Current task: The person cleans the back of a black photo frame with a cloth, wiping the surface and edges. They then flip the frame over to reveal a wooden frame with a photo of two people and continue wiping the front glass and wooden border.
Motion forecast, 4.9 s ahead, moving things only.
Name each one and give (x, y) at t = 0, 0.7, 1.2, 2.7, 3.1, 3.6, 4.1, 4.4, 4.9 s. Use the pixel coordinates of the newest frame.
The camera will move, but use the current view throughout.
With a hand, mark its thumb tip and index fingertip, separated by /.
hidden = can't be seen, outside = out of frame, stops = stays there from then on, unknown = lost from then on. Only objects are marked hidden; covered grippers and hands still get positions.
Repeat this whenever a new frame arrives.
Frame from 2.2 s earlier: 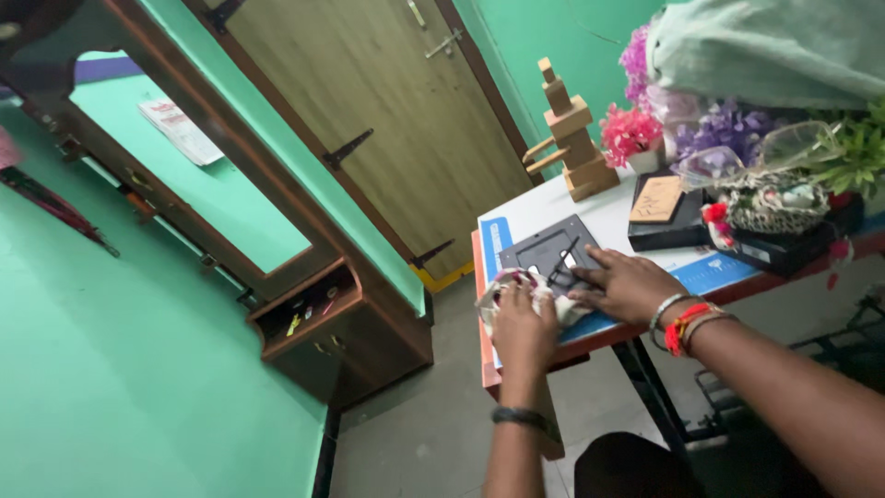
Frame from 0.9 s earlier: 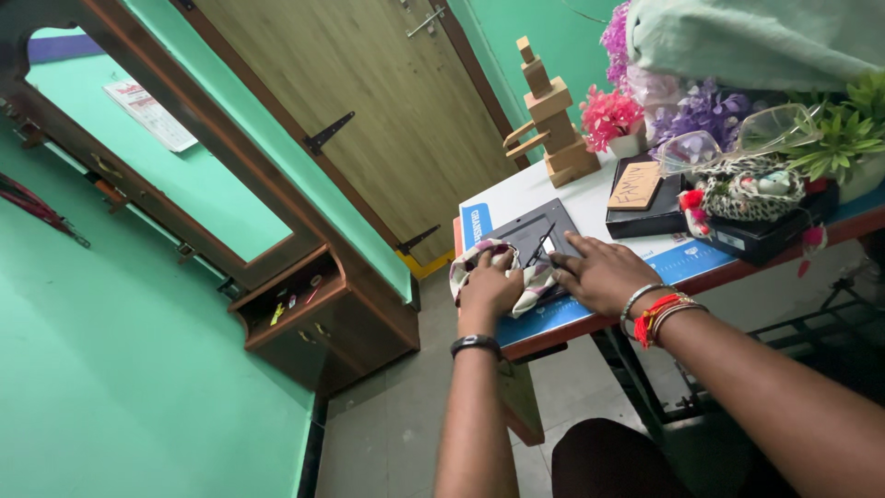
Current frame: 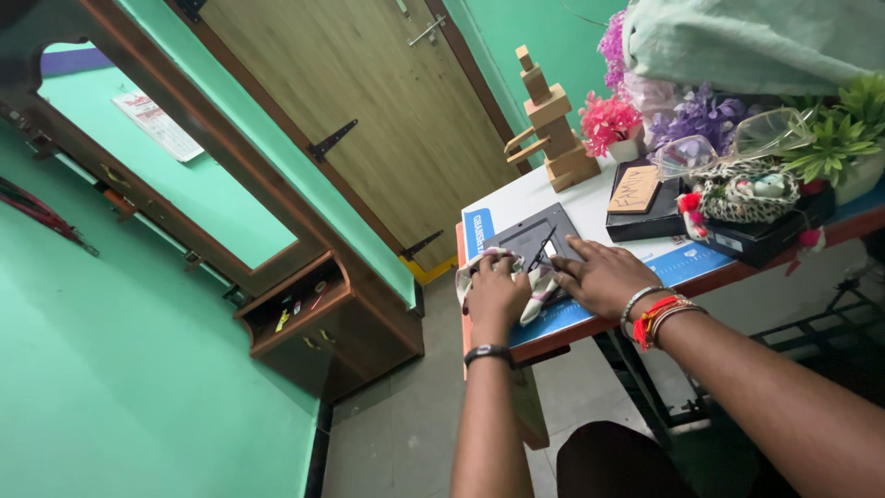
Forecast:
white and maroon patterned cloth: (512, 278) (534, 297) (524, 304) (555, 322) (556, 321) (561, 318) (564, 326) (569, 332) (569, 335)
left hand: (521, 273)/(512, 258) (527, 279)/(523, 284) (496, 278)/(505, 263) (524, 285)/(531, 270) (537, 286)/(512, 266) (543, 279)/(515, 263) (549, 279)/(516, 264) (537, 279)/(515, 264) (539, 280)/(519, 267)
right hand: (557, 278)/(556, 258) (559, 279)/(556, 257) (560, 278)/(558, 258) (561, 277)/(560, 259) (563, 278)/(560, 257) (592, 242)/(582, 221) (564, 276)/(575, 272) (589, 267)/(572, 246) (563, 275)/(569, 259)

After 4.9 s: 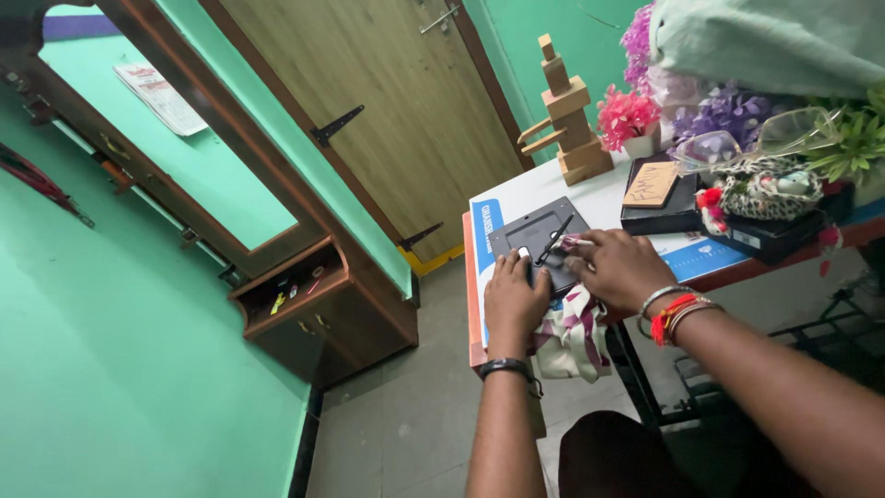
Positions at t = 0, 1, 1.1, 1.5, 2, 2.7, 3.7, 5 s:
white and maroon patterned cloth: (573, 326) (574, 330) (572, 331) (573, 330) (574, 324) (572, 329) (590, 333) (596, 332)
left hand: (545, 272)/(524, 258) (539, 275)/(525, 252) (539, 275)/(523, 249) (539, 274)/(526, 254) (539, 276)/(521, 254) (537, 276)/(521, 254) (530, 265)/(520, 251) (524, 260)/(516, 255)
right hand: (570, 267)/(576, 252) (564, 270)/(559, 251) (565, 271)/(559, 250) (573, 268)/(572, 250) (569, 243)/(577, 243) (551, 268)/(565, 252) (559, 250)/(570, 228) (557, 246)/(569, 232)

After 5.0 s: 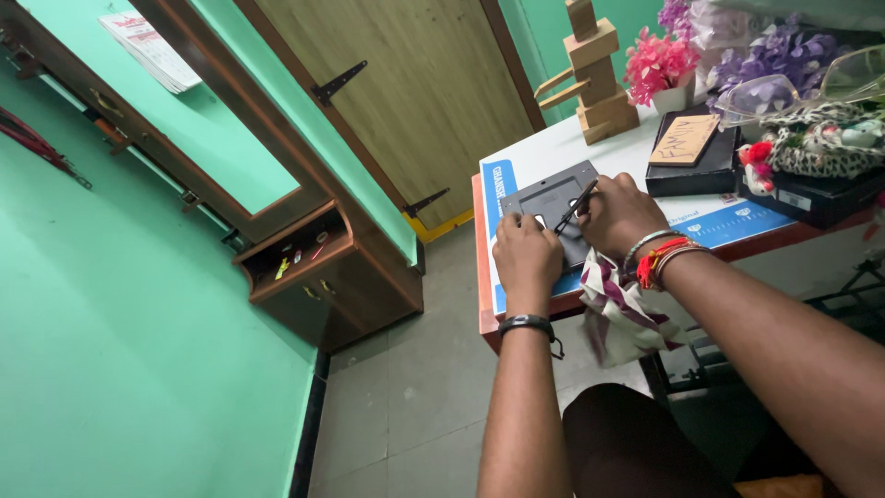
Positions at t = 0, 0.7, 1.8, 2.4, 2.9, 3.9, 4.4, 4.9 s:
left hand: (544, 230)/(535, 225) (546, 232)/(535, 220) (547, 232)/(535, 220) (543, 229)/(538, 234) (556, 245)/(531, 224) stops
right hand: (582, 215)/(595, 200) (580, 216)/(592, 206) (575, 227)/(587, 200) (575, 228)/(588, 217) (573, 226)/(599, 201) (602, 239)/(594, 230) (609, 231)/(607, 226) (611, 234)/(602, 226)

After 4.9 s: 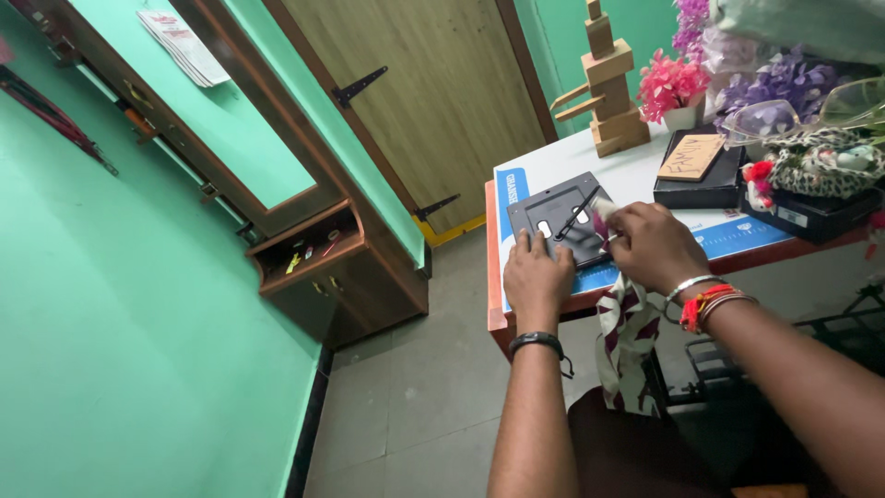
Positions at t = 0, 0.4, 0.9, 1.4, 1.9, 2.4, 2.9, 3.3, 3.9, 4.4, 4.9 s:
white and maroon patterned cloth: (628, 315) (628, 317) (624, 315) (626, 318) (631, 318) (628, 317) (632, 321) (632, 323) (643, 322) (653, 319) (642, 313)
left hand: (559, 248)/(536, 233) (559, 247)/(535, 231) (558, 248)/(535, 232) (560, 249)/(537, 232) (559, 249)/(536, 232) (558, 248)/(535, 234) (560, 248)/(537, 231) (561, 250)/(541, 231) (538, 251)/(525, 253) (561, 240)/(518, 242) (542, 237)/(525, 242)
right hand: (619, 237)/(611, 229) (621, 238)/(619, 240) (620, 239)/(619, 234) (616, 242)/(614, 230) (617, 244)/(614, 236) (615, 245)/(613, 236) (615, 247)/(612, 238) (614, 249)/(614, 239) (611, 256)/(601, 244) (597, 282)/(584, 254) (637, 302)/(590, 272)

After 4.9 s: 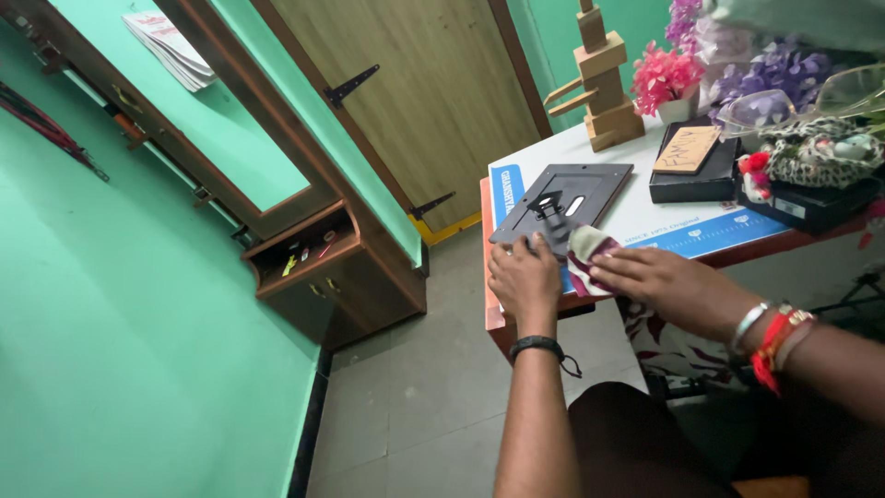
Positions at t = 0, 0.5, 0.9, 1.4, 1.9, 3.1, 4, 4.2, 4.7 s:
black photo frame: (560, 208) (570, 209) (559, 223) (569, 217) (566, 215) (573, 215) (564, 222) (561, 224) (570, 226)
white and maroon patterned cloth: (639, 310) (703, 313) (624, 233) (611, 245) (601, 213) (611, 225) (603, 214) (584, 199) (561, 227)
left hand: (537, 236)/(520, 240) (534, 247)/(520, 239) (526, 251)/(516, 239) (538, 240)/(512, 239) (542, 241)/(512, 237) (541, 243)/(515, 234) (536, 234)/(517, 241) (535, 243)/(510, 240) (522, 233)/(515, 240)
right hand: (634, 298)/(586, 270) (677, 224)/(672, 244) (610, 147)/(616, 137) (626, 292)/(606, 259) (630, 229)/(612, 211) (560, 238)/(573, 230) (624, 173)/(600, 152) (618, 165)/(607, 153) (580, 229)/(569, 211)

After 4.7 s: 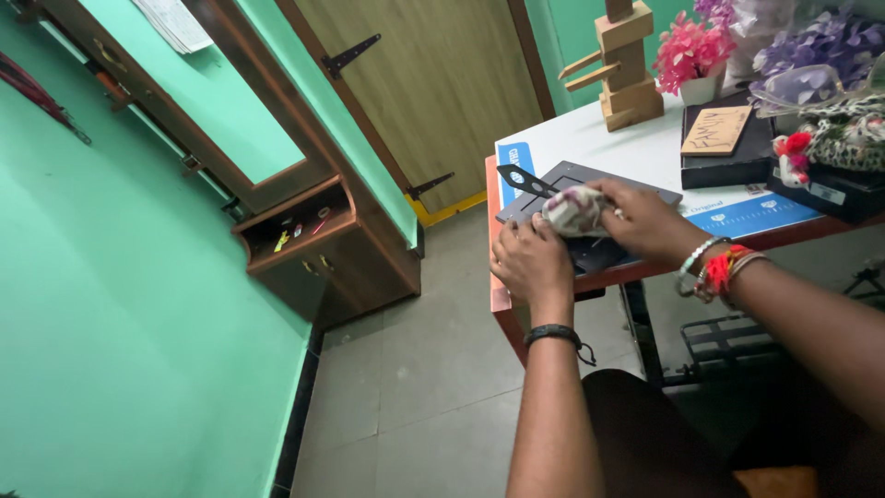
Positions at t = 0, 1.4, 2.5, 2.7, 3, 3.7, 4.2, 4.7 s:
black photo frame: (588, 210) (587, 209) (588, 201) (575, 202) (577, 200) (569, 202) (582, 199) (578, 202)
white and maroon patterned cloth: (578, 212) (593, 201) (609, 202) (571, 224) (577, 229) (589, 194) (600, 199) (598, 193)
left hand: (537, 217)/(528, 224) (547, 236)/(543, 225) (548, 223)/(541, 222) (552, 227)/(536, 216) (550, 226)/(538, 219) (559, 233)/(530, 220) stops
right hand: (599, 214)/(587, 195) (600, 205)/(593, 192) (606, 213)/(605, 194) (577, 244)/(570, 226) (588, 244)/(577, 225) (587, 207)/(584, 194) (605, 215)/(601, 200) (606, 211)/(607, 206)

